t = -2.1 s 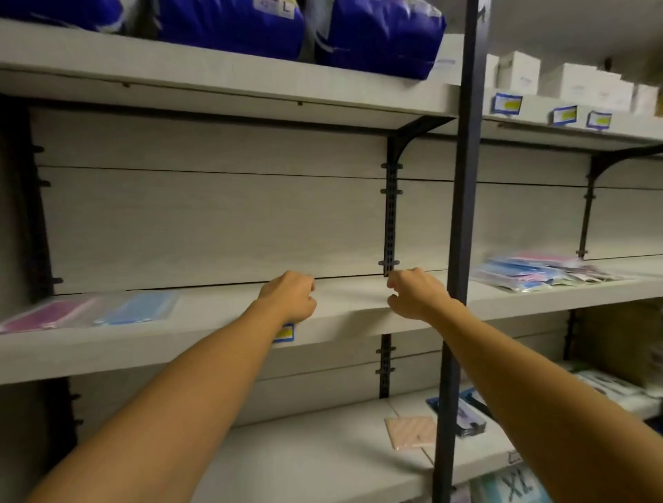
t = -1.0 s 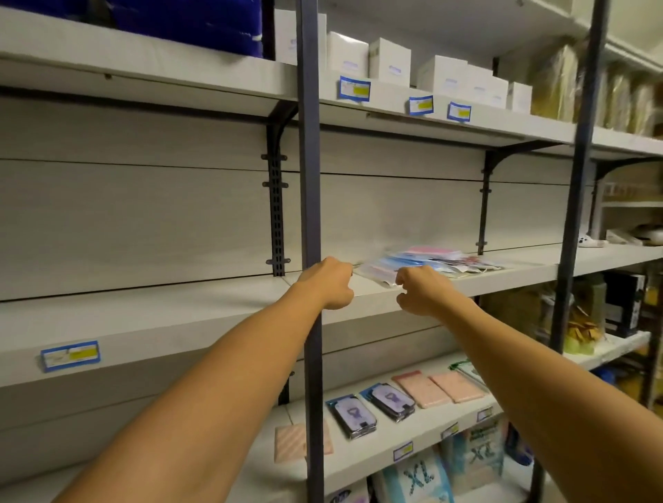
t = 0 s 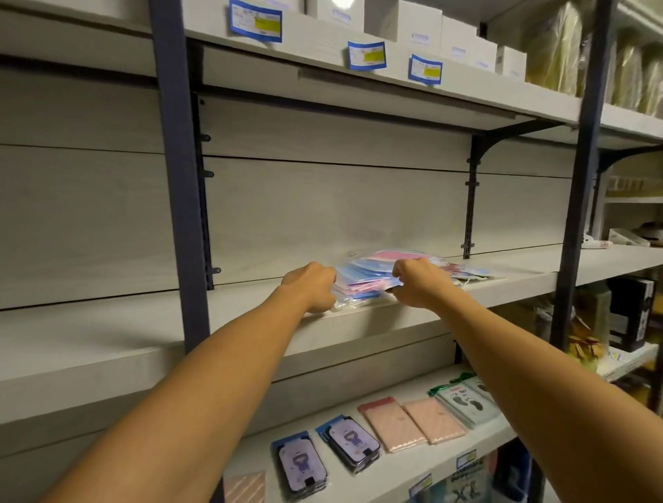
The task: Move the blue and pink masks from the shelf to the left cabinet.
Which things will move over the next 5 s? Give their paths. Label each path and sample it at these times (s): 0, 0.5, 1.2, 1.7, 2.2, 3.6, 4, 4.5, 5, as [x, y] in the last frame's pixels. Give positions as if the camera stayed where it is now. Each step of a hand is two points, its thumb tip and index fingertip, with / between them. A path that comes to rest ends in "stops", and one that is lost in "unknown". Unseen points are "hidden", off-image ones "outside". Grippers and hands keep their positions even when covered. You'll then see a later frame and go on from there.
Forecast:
blue patterned mask in clear bag: [357, 272] [357, 272] [372, 266] [379, 262] [370, 268] outside hidden hidden hidden
pink patterned mask in clear bag: [395, 256] [395, 256] [408, 252] [421, 257] [434, 238] [183, 289] outside outside outside
left hand: [325, 292]/[329, 283] [348, 266]/[345, 270] [365, 268]/[352, 262] [371, 257]/[360, 256] [361, 269]/[356, 261] outside unknown
right hand: [397, 291]/[398, 279] [424, 257]/[422, 253] [405, 254]/[414, 252] [421, 255]/[428, 260] [431, 244]/[441, 239] [197, 290]/[199, 273] outside outside outside

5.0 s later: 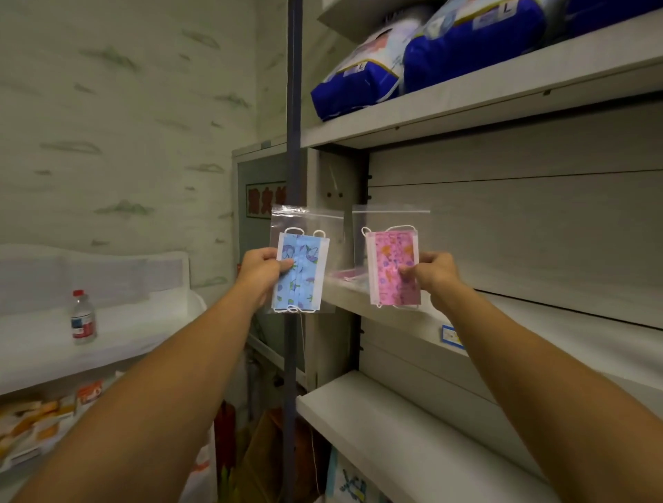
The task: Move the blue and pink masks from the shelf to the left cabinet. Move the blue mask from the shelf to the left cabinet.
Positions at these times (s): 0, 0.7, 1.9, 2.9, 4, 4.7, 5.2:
blue patterned mask in clear bag: [300, 272] [296, 258] [342, 240] [342, 227] [431, 281] [430, 297] [426, 295]
pink patterned mask in clear bag: [394, 268] [371, 257] [399, 242] [354, 274] stops
left hand: [292, 262]/[291, 259] [289, 249]/[289, 247] [335, 234]/[334, 231] [334, 223]/[334, 219] [421, 274]/[420, 273] [424, 292]/[416, 283] [423, 277]/[421, 278]
right hand: [398, 272]/[407, 263] [372, 259]/[382, 254] [397, 244]/[409, 241] [356, 274]/[371, 275] [487, 282]/[495, 267] [493, 288]/[500, 272] [489, 295]/[498, 281]

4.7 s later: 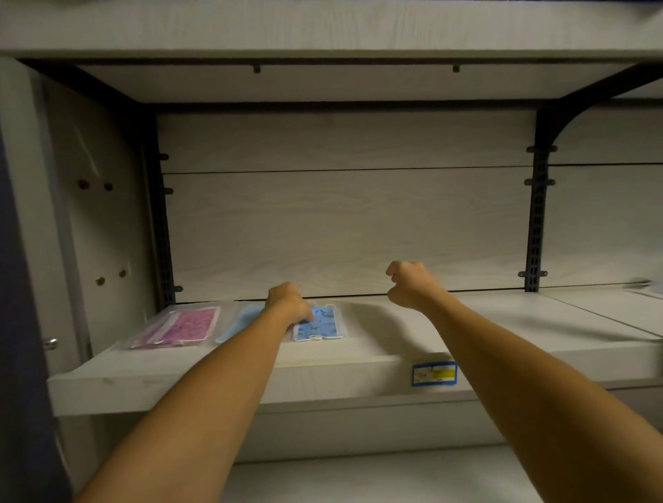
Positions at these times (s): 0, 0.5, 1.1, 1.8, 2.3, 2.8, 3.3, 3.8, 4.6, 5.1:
left hand: [314, 319]/[296, 310] [315, 300]/[308, 302] [402, 324]/[394, 315] [600, 359]/[568, 338] outside outside outside outside outside outside
right hand: [397, 292]/[390, 272] [401, 302]/[396, 282] [491, 334]/[490, 318] outside outside outside outside outside outside outside

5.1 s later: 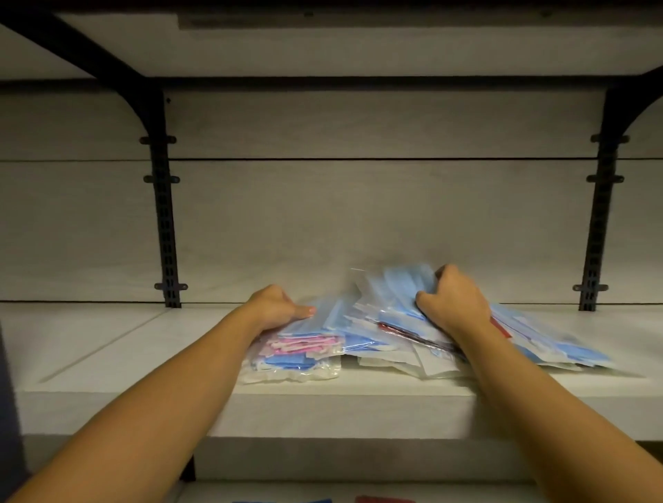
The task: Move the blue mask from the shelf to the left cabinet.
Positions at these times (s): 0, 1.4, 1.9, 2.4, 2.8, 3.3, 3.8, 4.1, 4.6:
plain blue mask in clear bag: [321, 316] [204, 291] outside hidden hidden outside outside outside outside
plain blue mask in clear bag: [404, 289] [336, 238] [62, 272] outside outside outside outside outside outside
left hand: [314, 309]/[294, 312] [180, 285]/[170, 273] outside unknown
right hand: [422, 295]/[438, 284] [351, 249]/[355, 239] [117, 287]/[132, 272] outside outside outside outside outside outside

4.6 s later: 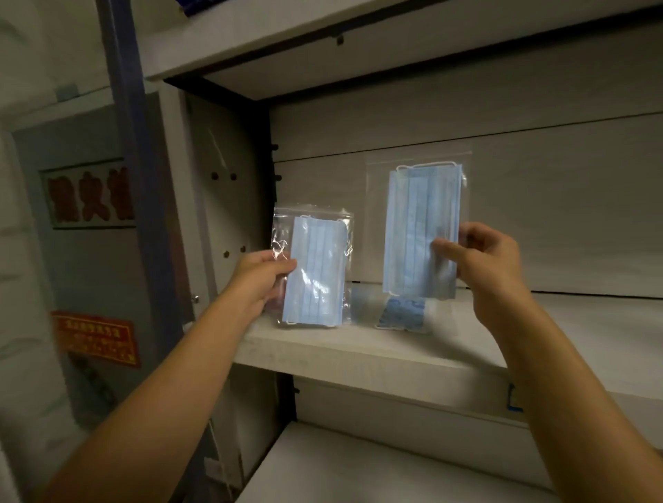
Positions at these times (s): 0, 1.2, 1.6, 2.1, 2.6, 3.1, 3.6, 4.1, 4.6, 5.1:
plain blue mask in clear bag: [316, 271] [332, 305] hidden hidden hidden hidden hidden hidden hidden hidden
plain blue mask in clear bag: [422, 231] [362, 239] [343, 297] [344, 304] [350, 307] [350, 307] [350, 307] [350, 307] hidden hidden
left hand: [295, 267]/[294, 261] [282, 265]/[278, 257] [256, 266]/[257, 259] [276, 271]/[277, 266] [371, 290]/[375, 276] [474, 308]/[475, 297] outside outside unknown
right hand: [436, 239]/[441, 232] [371, 249]/[375, 243] [349, 296]/[361, 294] [357, 295]/[378, 295] [477, 319]/[484, 295] [658, 360]/[662, 326] outside unknown

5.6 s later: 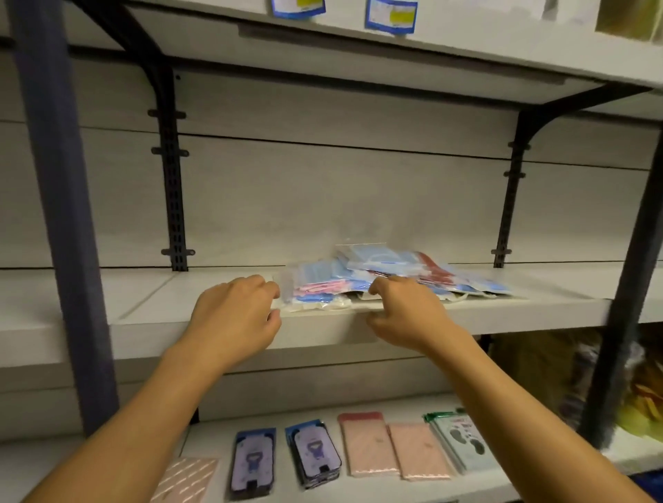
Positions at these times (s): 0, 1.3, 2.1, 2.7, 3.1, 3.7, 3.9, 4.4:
plain blue mask in clear bag: [371, 256] [373, 256] [340, 250] [337, 243] [327, 212] [126, 275] outside hidden
blue patterned mask in clear bag: hidden hidden [399, 253] [416, 226] [416, 187] [288, 233] [192, 254] outside
left hand: [281, 300]/[282, 284] [364, 239]/[345, 251] [334, 242]/[333, 236] [339, 236]/[342, 226] [329, 212]/[332, 194] [99, 302]/[84, 245] outside unknown
right hand: [371, 313]/[373, 293] [415, 254]/[416, 253] [400, 251]/[401, 240] [428, 226]/[426, 201] [431, 196]/[426, 179] [293, 255]/[304, 209] [212, 276]/[252, 205] outside

